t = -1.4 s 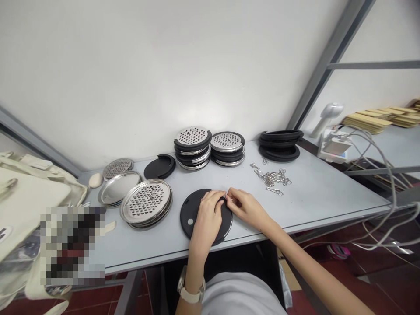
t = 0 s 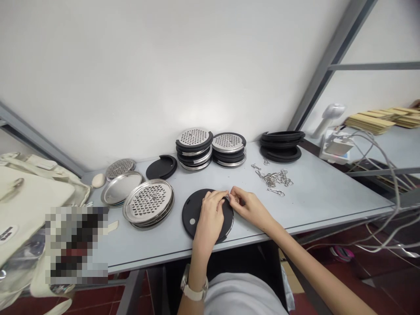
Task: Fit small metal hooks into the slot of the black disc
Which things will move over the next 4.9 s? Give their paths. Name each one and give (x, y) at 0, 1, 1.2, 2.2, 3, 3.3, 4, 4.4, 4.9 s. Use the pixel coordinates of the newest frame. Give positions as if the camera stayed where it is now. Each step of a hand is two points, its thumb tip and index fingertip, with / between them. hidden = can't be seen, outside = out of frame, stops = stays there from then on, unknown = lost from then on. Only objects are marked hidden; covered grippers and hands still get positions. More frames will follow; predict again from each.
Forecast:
left hand: (221, 200)/(233, 194) (220, 198)/(229, 191) (220, 199)/(229, 191) (220, 198)/(229, 191) (220, 198)/(229, 192) (220, 198)/(229, 192) (219, 198)/(230, 191) (220, 198)/(230, 191) (219, 198)/(225, 190)

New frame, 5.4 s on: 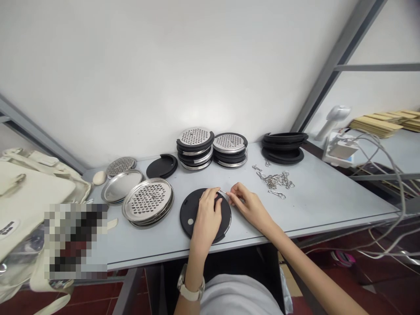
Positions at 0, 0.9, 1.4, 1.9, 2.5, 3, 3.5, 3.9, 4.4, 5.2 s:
right hand: (231, 193)/(232, 196) (225, 193)/(227, 198) (225, 196)/(225, 198) (226, 194)/(223, 197) (226, 194)/(227, 201) (225, 194)/(226, 199) (226, 195)/(229, 202) stops

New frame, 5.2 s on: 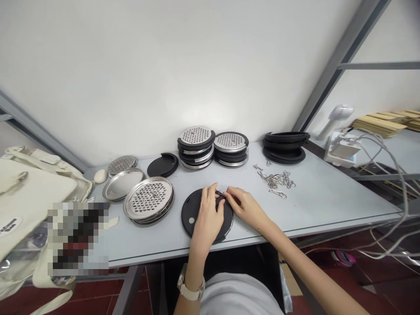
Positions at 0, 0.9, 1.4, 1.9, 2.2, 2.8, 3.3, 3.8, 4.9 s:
left hand: (221, 200)/(222, 186) (221, 200)/(231, 192) (221, 199)/(232, 194) (220, 199)/(232, 192) (221, 199)/(233, 192) (219, 198)/(226, 189) (219, 198)/(225, 192) (218, 198)/(227, 192) (219, 197)/(230, 193)

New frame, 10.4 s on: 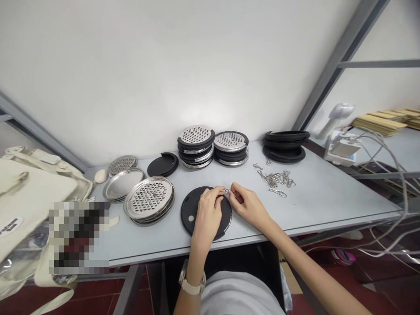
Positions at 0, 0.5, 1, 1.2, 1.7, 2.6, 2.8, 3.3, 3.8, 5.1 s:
right hand: (229, 194)/(234, 200) (227, 192)/(228, 198) (227, 194)/(228, 202) (227, 194)/(226, 202) (228, 195)/(229, 202) (232, 191)/(237, 199) (231, 190)/(235, 199) (228, 194)/(227, 202) (228, 194)/(231, 203) (227, 194)/(225, 200)

